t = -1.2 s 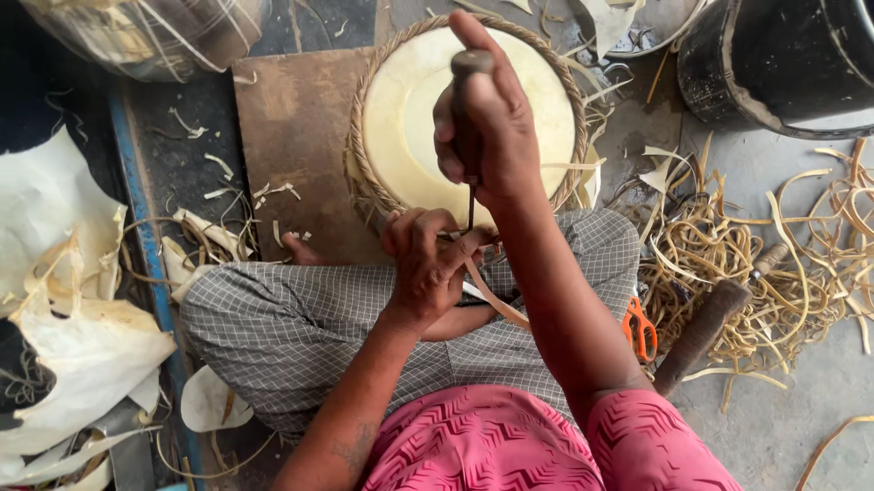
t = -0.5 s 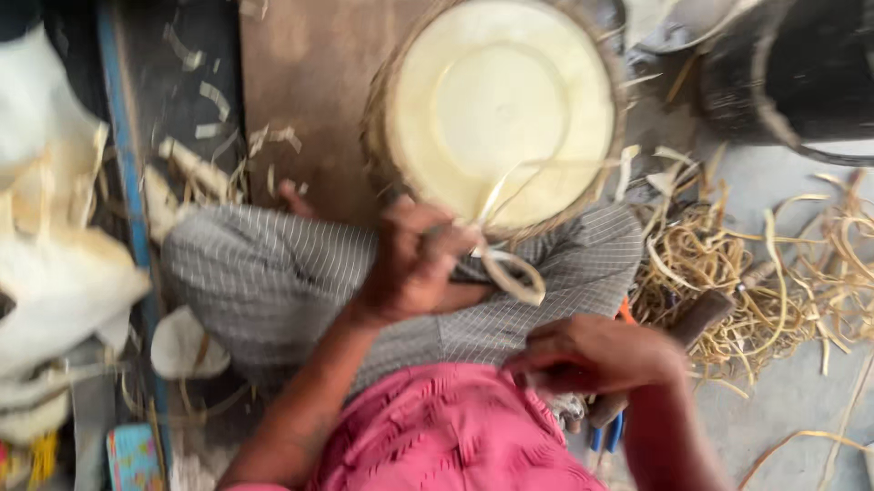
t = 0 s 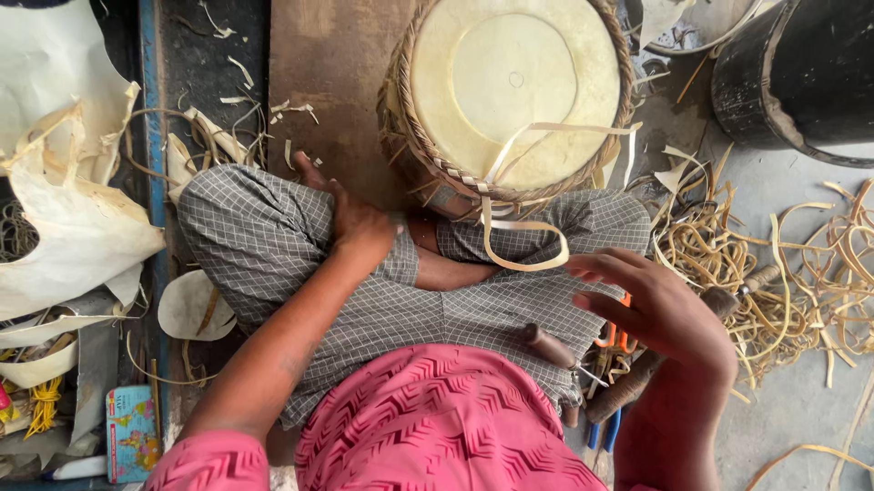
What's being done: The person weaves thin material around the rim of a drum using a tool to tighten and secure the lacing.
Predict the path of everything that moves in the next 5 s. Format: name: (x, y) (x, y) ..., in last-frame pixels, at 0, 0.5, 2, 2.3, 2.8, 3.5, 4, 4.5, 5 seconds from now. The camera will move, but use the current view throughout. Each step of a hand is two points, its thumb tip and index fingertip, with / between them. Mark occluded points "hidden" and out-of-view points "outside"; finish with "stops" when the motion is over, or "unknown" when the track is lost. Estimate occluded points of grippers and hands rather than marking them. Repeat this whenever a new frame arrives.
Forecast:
pale hide lacing strip: (533, 265) (533, 265) (523, 295) (528, 290) (529, 285) (506, 259) (573, 155) (580, 283) (553, 251)
left hand: (408, 235)/(391, 227) (452, 218)/(447, 228) (492, 220)/(492, 215) (488, 221)/(485, 216) (478, 199)/(460, 210) (494, 196)/(490, 159) (500, 210)/(495, 170) stops
right hand: (575, 301)/(570, 264) (583, 218)/(592, 203) (496, 188)/(510, 181) (491, 189)/(508, 181) (508, 172)/(516, 177) (543, 154)/(542, 155) (625, 132)/(593, 144) (572, 165)/(557, 172) (541, 174)/(535, 173)

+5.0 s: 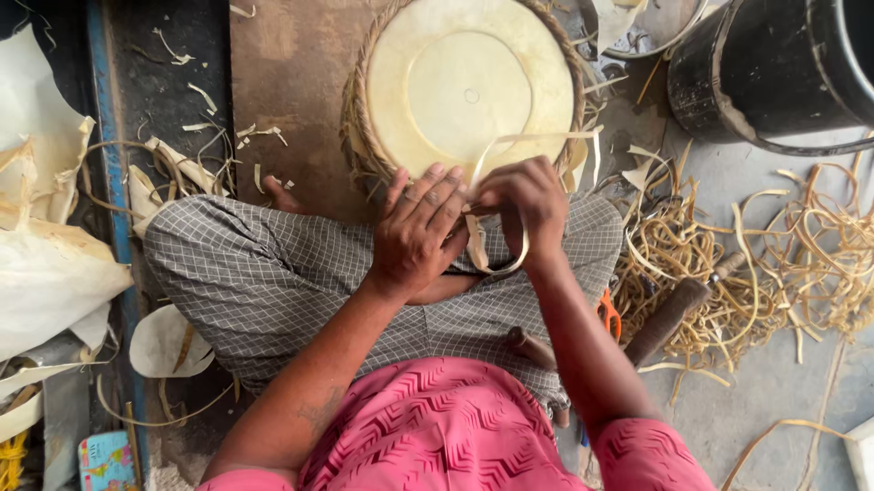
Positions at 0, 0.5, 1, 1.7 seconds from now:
pale hide lacing strip: (516, 259) (602, 245) (582, 286) (496, 276)
right hand: (503, 185)/(498, 184) (478, 205)/(487, 189) (505, 215)/(499, 182) (492, 178)/(497, 180)

